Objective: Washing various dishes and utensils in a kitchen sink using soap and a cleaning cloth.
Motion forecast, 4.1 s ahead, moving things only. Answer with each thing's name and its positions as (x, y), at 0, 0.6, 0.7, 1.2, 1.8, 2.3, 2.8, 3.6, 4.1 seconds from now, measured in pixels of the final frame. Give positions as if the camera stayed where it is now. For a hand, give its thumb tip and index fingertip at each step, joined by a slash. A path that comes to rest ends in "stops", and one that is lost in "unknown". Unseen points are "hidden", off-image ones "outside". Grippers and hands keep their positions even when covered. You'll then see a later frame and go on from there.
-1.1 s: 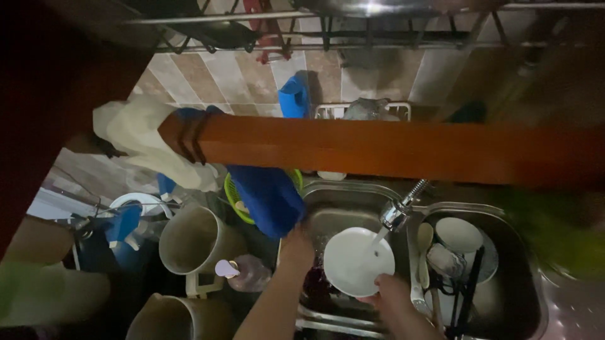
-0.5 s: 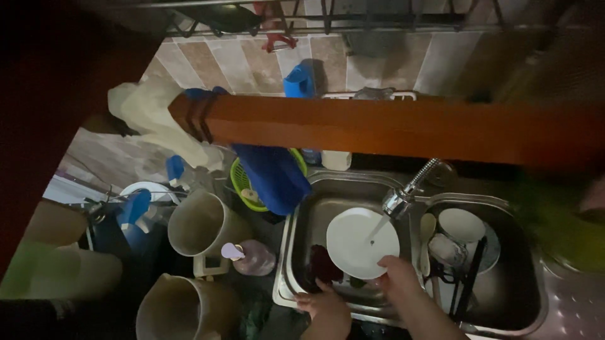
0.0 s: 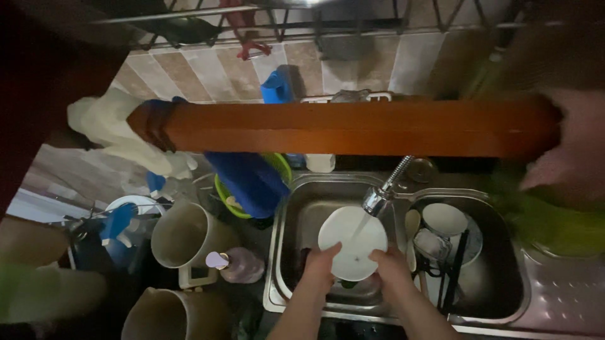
white ceramic bowl: (353, 243) (342, 230) (337, 230) (349, 240) (357, 246) (354, 257) (349, 244) (384, 318) (399, 329)
chrome flexible faucet spout: (378, 200) (378, 200) (378, 200) (378, 200) (378, 200) (379, 204) (412, 206) (406, 217) (406, 217)
left hand: (337, 242)/(338, 242) (340, 240)/(353, 239) (338, 244)/(343, 241) (333, 256)/(327, 249) (338, 259)/(333, 249) (334, 266)/(330, 255) (345, 254)/(357, 255) (360, 315)/(351, 300) (369, 322)/(370, 315)
right hand: (369, 253)/(368, 244) (348, 236)/(357, 220) (364, 231)/(364, 233) (398, 215)/(393, 211) (397, 176)/(395, 173) (379, 204)/(382, 188) (404, 218)/(400, 214) (439, 228)/(439, 238) (439, 222)/(441, 224)

